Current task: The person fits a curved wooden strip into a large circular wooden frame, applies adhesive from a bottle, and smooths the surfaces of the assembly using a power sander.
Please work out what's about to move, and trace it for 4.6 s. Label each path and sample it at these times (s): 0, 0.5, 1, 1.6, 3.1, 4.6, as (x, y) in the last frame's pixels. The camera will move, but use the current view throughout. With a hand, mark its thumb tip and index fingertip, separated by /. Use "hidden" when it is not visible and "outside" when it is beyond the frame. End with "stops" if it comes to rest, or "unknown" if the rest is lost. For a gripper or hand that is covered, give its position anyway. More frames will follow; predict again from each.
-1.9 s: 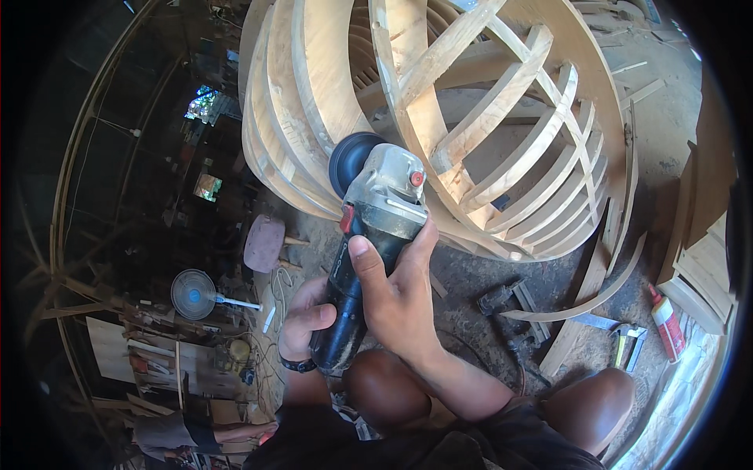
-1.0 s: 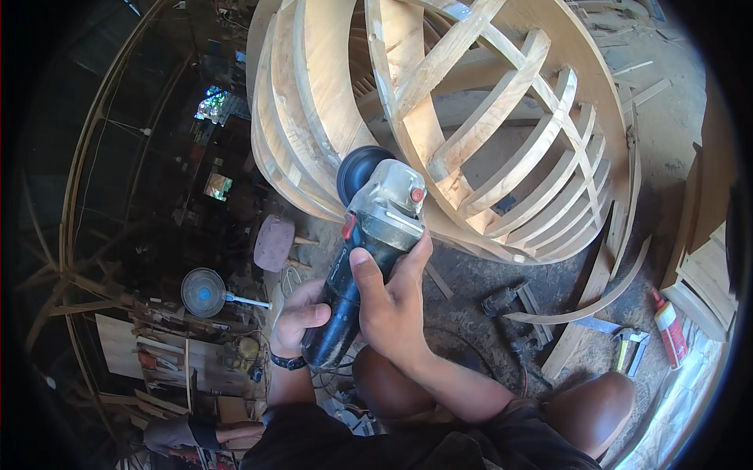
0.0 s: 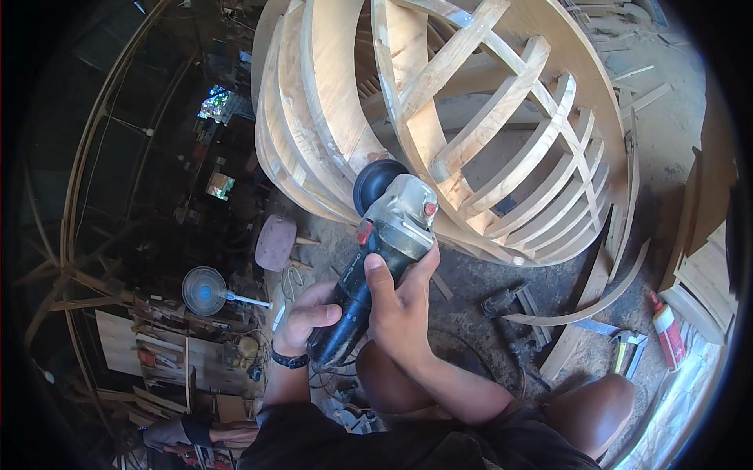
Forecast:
angle grinder with sanding disc: (380, 258) (399, 269) (382, 260) (390, 263) (439, 286) (400, 257)
left hand: (331, 306)/(360, 301) (358, 321)/(380, 314) (351, 319)/(375, 301) (357, 321)/(379, 302) (421, 365)/(428, 303) (393, 335)/(408, 295)
right hand: (376, 257)/(427, 221) (395, 275)/(442, 245) (382, 264)/(429, 229) (388, 269)/(436, 235) (417, 303)/(459, 258) (396, 270)/(446, 227)

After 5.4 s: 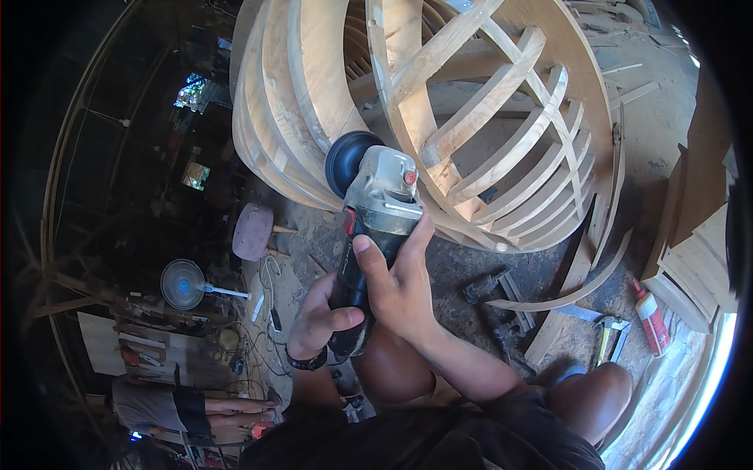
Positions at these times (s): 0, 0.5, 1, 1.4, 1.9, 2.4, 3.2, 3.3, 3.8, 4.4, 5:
angle grinder with sanding disc: (371, 231) (382, 251) (372, 245) (369, 241) (368, 248) (375, 245) (282, 273) (274, 273) (345, 289) (383, 291) (391, 292)
left hand: (358, 314)/(373, 275) (374, 327)/(386, 290) (369, 323)/(382, 287) (367, 322)/(379, 285) (371, 328)/(382, 289) (373, 326)/(384, 286) (356, 343)/(353, 297) (353, 343)/(348, 299) (370, 342)/(360, 310) (409, 338)/(400, 317) (406, 347)/(394, 332)
right hand: (365, 242)/(422, 196) (384, 260)/(432, 220) (377, 256)/(427, 215) (374, 250)/(418, 212) (374, 256)/(419, 213) (376, 255)/(424, 213) (299, 324)/(347, 251) (295, 326)/(331, 255) (329, 345)/(330, 321) (347, 344)/(355, 334) (327, 351)/(332, 339)

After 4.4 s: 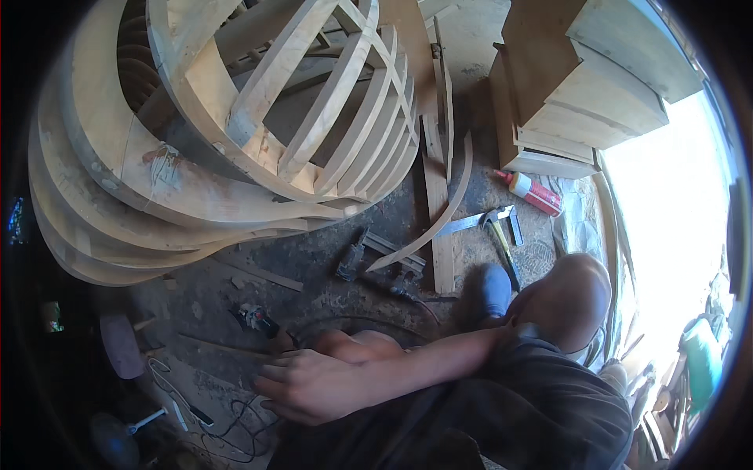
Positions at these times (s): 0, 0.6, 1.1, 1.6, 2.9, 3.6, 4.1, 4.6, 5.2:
left hand: (323, 354)/(298, 341) (328, 364)/(306, 359) (344, 371)/(325, 374) (334, 368)/(318, 367) (435, 360)/(426, 358) (439, 351)/(432, 346) (432, 357)/(426, 353) (423, 361)/(418, 357) (338, 383)/(332, 384)
right hand: (275, 406)/(273, 391) (265, 427)/(258, 411) (357, 320)/(348, 308) (461, 218)/(448, 206) (453, 212)/(442, 205) (458, 220)/(443, 210) (461, 222)/(441, 209) (469, 220)/(442, 209) (467, 244)/(458, 236)

